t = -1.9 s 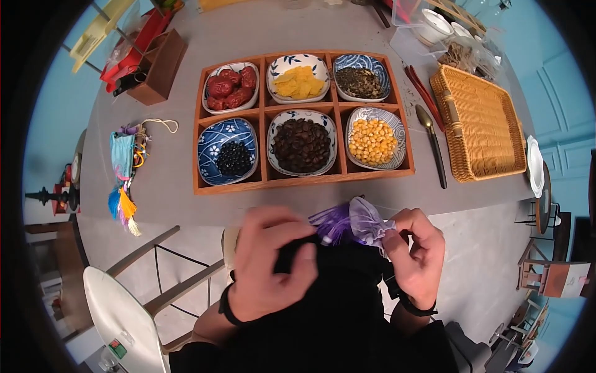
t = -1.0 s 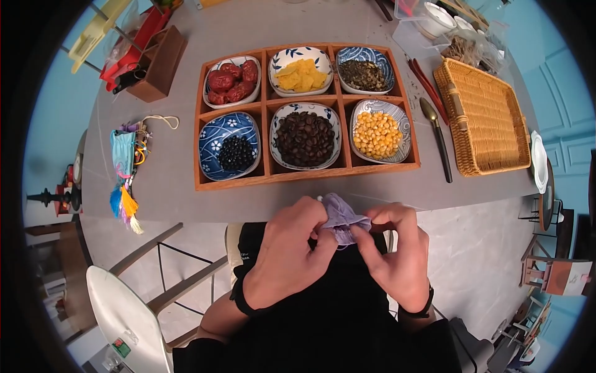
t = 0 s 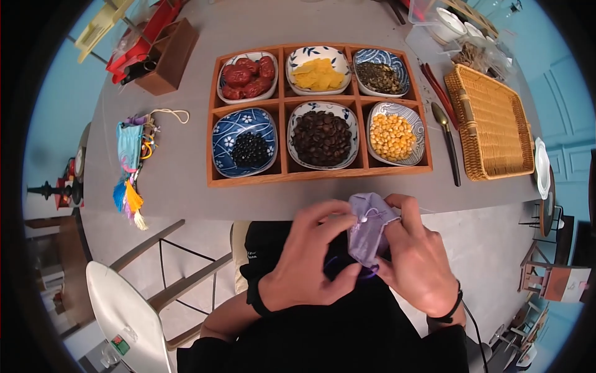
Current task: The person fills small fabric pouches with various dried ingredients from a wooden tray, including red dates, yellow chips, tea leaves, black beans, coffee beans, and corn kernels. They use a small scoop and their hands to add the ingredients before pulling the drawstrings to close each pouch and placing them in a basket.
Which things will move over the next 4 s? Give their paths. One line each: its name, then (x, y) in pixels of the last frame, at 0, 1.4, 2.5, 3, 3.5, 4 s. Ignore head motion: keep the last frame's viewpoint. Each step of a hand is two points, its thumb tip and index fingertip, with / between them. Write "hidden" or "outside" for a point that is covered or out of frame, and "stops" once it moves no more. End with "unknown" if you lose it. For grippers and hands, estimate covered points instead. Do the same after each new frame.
lavender drawstring pouch with purple tassel: (369, 227) (313, 246) (227, 144) (225, 143) (223, 148) (225, 148)
left hand: (354, 260)/(355, 219) (333, 272)/(327, 216) (188, 155)/(202, 125) (175, 156)/(193, 126) (176, 157)/(195, 126) (182, 153)/(199, 128)
right hand: (376, 256)/(385, 228) (338, 327)/(344, 286) (385, 274)/(389, 237) (397, 264)/(402, 229) (392, 263)/(396, 229) (395, 259)/(398, 229)

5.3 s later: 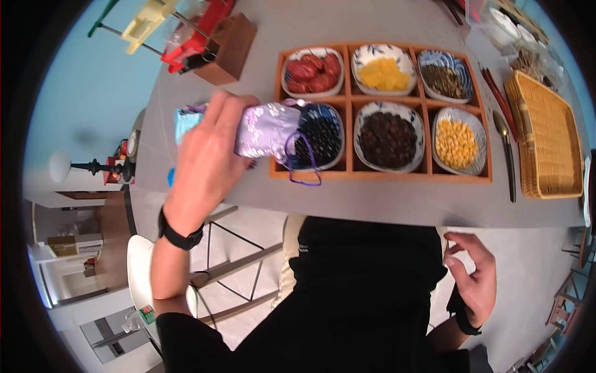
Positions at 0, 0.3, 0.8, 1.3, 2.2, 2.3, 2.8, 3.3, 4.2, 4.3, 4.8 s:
lavender drawstring pouch with purple tassel: (266, 131) (251, 144) (277, 173) (217, 129) (200, 119) (198, 120) (194, 125) stops
left hand: (246, 144)/(257, 105) (218, 181)/(255, 108) (236, 232)/(305, 161) (175, 133)/(193, 121) (210, 132)/(183, 113) (210, 127)/(183, 114) (199, 138)/(185, 126) (204, 137)/(182, 124) (182, 135)/(171, 125) (183, 128)/(173, 121) (178, 121)/(181, 102)
right hand: (448, 262)/(452, 237) (448, 262)/(454, 234) (296, 196)/(283, 151) (333, 139)/(327, 81) (556, 174)/(559, 157) (550, 173)/(555, 158) (536, 176)/(537, 171) (540, 186)/(548, 177) (514, 174)/(519, 169) stops

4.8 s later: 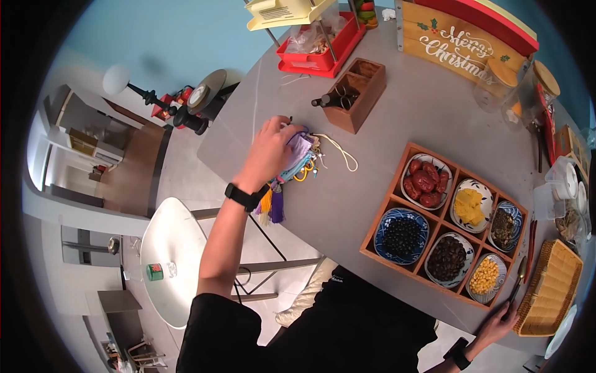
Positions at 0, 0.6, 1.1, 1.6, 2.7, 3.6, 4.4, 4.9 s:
lavender drawstring pouch with purple tassel: (297, 148) (289, 149) (287, 144) (276, 148) (386, 303) (366, 300) (363, 298) (347, 276)
left hand: (288, 144)/(299, 129) (288, 109)/(300, 101) (297, 153)/(271, 115) (285, 162)/(263, 111) (377, 326)/(400, 288) (361, 320)/(379, 282) (360, 310)/(376, 285) (353, 285)/(353, 259)
right hand: (509, 304)/(515, 301) (508, 304)/(514, 303) (509, 304)/(514, 303) (508, 304)/(514, 302) (392, 329)/(399, 320) (388, 350)/(399, 324) (366, 336)/(374, 320) (496, 305)/(507, 292)

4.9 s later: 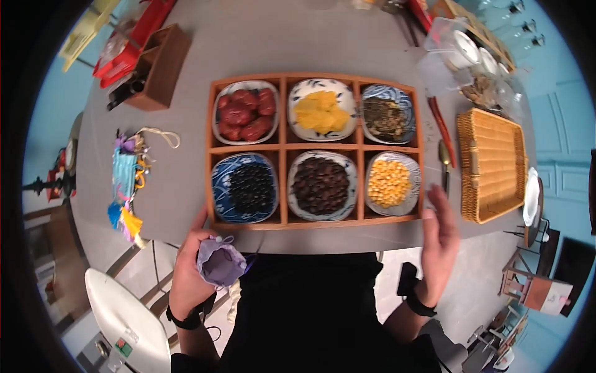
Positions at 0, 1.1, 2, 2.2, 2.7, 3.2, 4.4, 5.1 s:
lavender drawstring pouch with purple tassel: (221, 262) (204, 257) (274, 266) (275, 264) (235, 260) (239, 241) (259, 261) (242, 241)
small metal scoop with black handle: (446, 173) (490, 195) (325, 184) (325, 202) (330, 193) (290, 257) (316, 197) (289, 250)
left hand: (236, 267)/(215, 242) (223, 268)/(203, 226) (261, 271)/(262, 239) (261, 268)/(261, 237) (254, 279)/(228, 230) (252, 261)/(227, 215) (263, 271)/(251, 233) (252, 259)/(230, 217)
right hand: (427, 211)/(436, 189) (495, 243)/(501, 231) (329, 202)/(333, 189) (334, 202)/(336, 200) (371, 185)/(358, 190) (299, 290)/(304, 280) (339, 188)/(332, 192) (301, 278)/(290, 257)

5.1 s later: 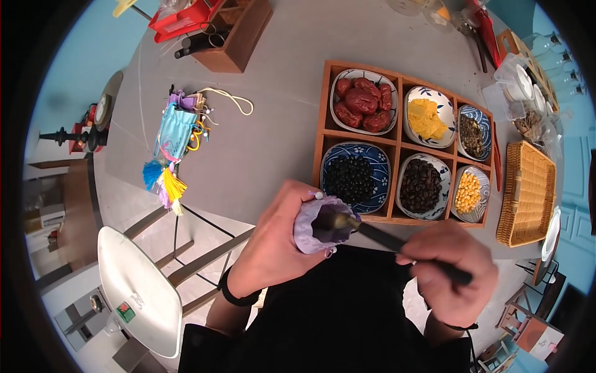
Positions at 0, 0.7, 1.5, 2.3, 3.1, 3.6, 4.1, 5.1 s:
lavender drawstring pouch with purple tassel: (322, 225) (341, 248) (315, 248) (323, 238) (337, 239) (315, 220) (286, 252) (336, 262)
small metal scoop with black handle: (386, 240) (414, 187) (399, 194) (412, 181) (391, 192) (422, 211) (468, 207) (429, 189)
left hand: (325, 245)/(317, 198) (324, 251)/(336, 222) (313, 271)/(316, 220) (320, 253)/(320, 212) (322, 249)/(330, 214) (316, 237)/(309, 190) (313, 263)/(297, 226) (332, 265)/(337, 237)
right hand: (404, 267)/(411, 245) (434, 201)/(435, 189) (441, 189)/(426, 192) (436, 206)/(434, 188) (425, 188)/(413, 188) (483, 211)/(464, 212) (504, 246)/(497, 218) (450, 211)/(452, 193)

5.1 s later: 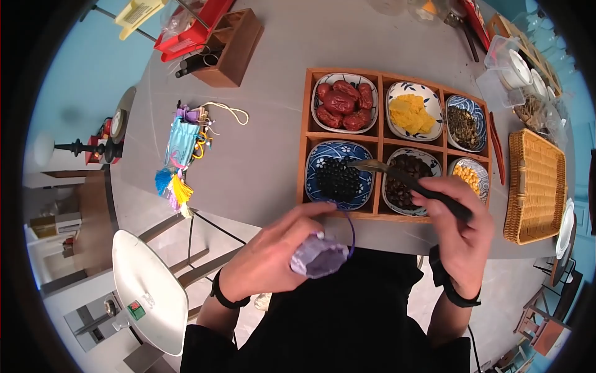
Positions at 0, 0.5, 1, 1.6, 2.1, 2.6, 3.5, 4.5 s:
lavender drawstring pouch with purple tassel: (319, 256) (318, 251) (325, 248) (295, 231) (309, 236) (288, 234) (412, 240) (409, 277)
small metal scoop with black handle: (406, 180) (376, 179) (366, 185) (384, 181) (393, 254) (507, 211) (529, 295) (529, 295)
left hand: (318, 261)/(317, 231) (305, 255)/(311, 233) (296, 249)/(314, 221) (294, 251)/(289, 209) (314, 251)/(306, 210) (328, 261)/(305, 209) (385, 227)/(398, 215) (440, 250)/(448, 246)
right hand: (430, 201)/(431, 182) (413, 192)/(411, 180) (405, 187)/(397, 185) (445, 178)/(427, 179) (447, 310)/(449, 276) (511, 231)/(507, 222) (425, 249)/(427, 247) (478, 251)/(472, 251)

